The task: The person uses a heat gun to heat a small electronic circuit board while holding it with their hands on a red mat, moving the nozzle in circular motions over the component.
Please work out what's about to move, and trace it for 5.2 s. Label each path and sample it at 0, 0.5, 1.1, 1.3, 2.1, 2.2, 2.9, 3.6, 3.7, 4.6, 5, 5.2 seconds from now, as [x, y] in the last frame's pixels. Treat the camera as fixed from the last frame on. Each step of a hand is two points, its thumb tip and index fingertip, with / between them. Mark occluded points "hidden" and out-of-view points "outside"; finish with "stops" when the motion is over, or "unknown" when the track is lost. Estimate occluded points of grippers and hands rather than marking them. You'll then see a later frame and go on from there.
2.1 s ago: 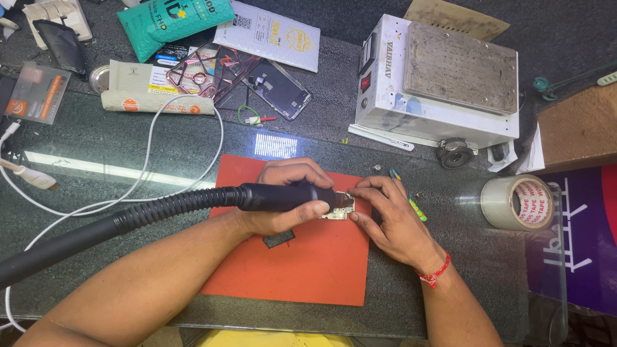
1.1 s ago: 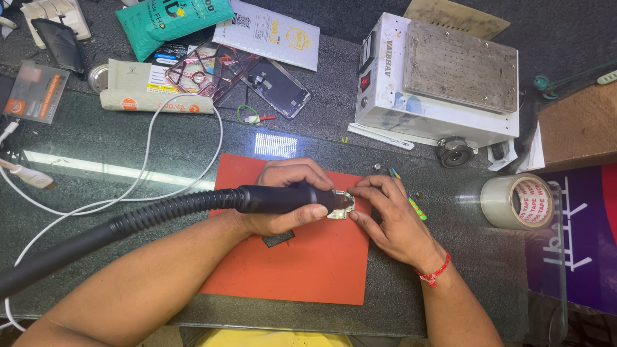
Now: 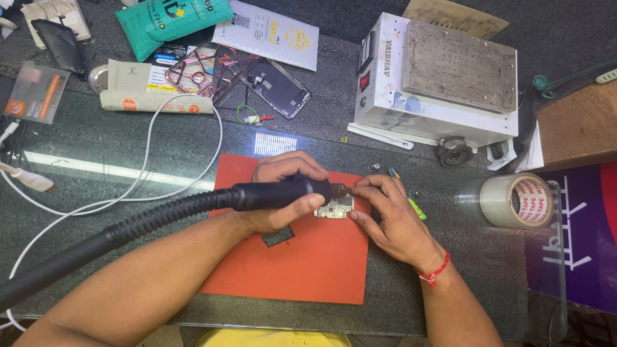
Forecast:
left hand: [319, 204]/[320, 184] [313, 212]/[318, 199] [306, 199]/[311, 190] [307, 198]/[310, 187] [312, 204]/[315, 188] [311, 209]/[317, 191] [314, 213]/[318, 193] [309, 195]/[312, 191] [310, 207]/[315, 199] [309, 200]/[314, 199] [311, 212]/[317, 203] [309, 201]/[315, 197]
right hand: [352, 217]/[352, 192] [351, 218]/[352, 192] [352, 220]/[352, 195] [349, 230]/[349, 197] [349, 224]/[351, 197] stops

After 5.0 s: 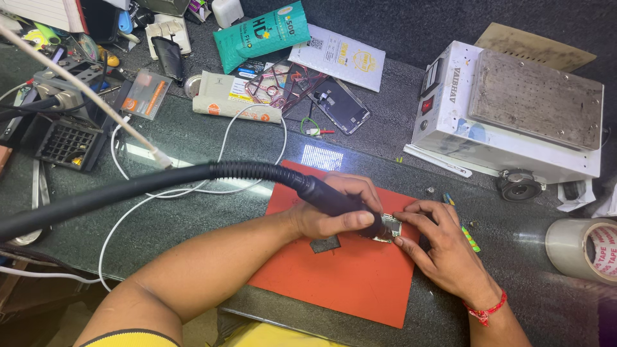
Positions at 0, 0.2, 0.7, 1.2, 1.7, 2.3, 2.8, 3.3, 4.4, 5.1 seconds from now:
left hand: [369, 223]/[373, 217] [368, 213]/[372, 210] [370, 212]/[375, 208] [369, 219]/[375, 213] [367, 221]/[371, 215] [367, 222]/[374, 213] [368, 217]/[372, 211] [370, 213]/[374, 204] [369, 215]/[366, 218] [375, 227]/[370, 224]

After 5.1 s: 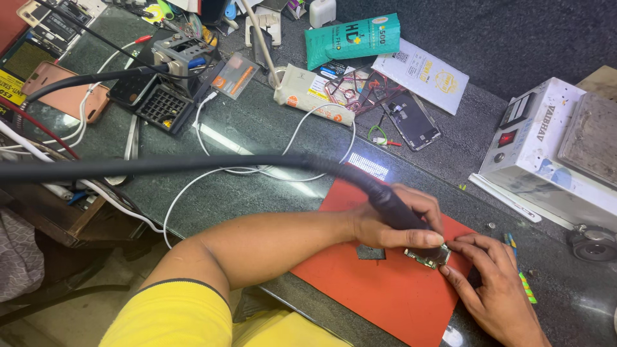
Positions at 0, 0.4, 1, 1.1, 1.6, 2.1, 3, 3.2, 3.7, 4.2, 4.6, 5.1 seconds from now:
black heat gun with hose: [405, 222] [406, 216] [400, 216] [401, 217] [402, 217] [402, 219] [401, 221] [399, 215] [399, 209] [395, 207] [396, 215] [398, 210]
left hand: [436, 245]/[427, 242] [435, 232]/[432, 226] [433, 238]/[430, 237] [435, 237]/[423, 241] [437, 236]/[425, 237] [435, 238]/[427, 238] [432, 248]/[426, 242] [430, 233]/[430, 231] [432, 226]/[436, 222] [429, 227]/[431, 221] [428, 232]/[430, 227] [432, 229]/[433, 219]

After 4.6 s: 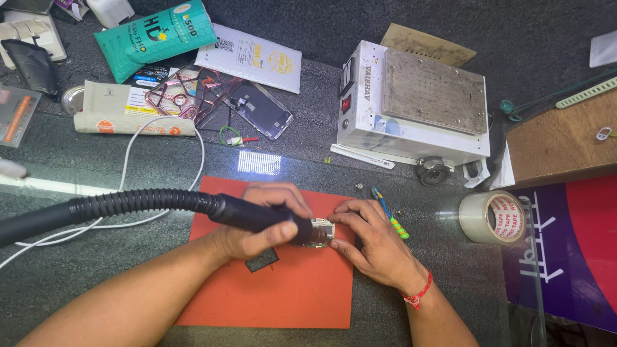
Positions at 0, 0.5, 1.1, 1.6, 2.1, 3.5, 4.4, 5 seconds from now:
black heat gun with hose: [262, 219] [264, 212] [268, 220] [271, 218] [272, 218] [263, 220] [271, 224] [258, 204]
left hand: [294, 225]/[301, 215] [298, 219]/[301, 206] [299, 228]/[300, 221] [300, 229]/[298, 231] [303, 233]/[304, 225] [296, 234]/[301, 221] [299, 236]/[298, 234] [282, 210]/[298, 212]

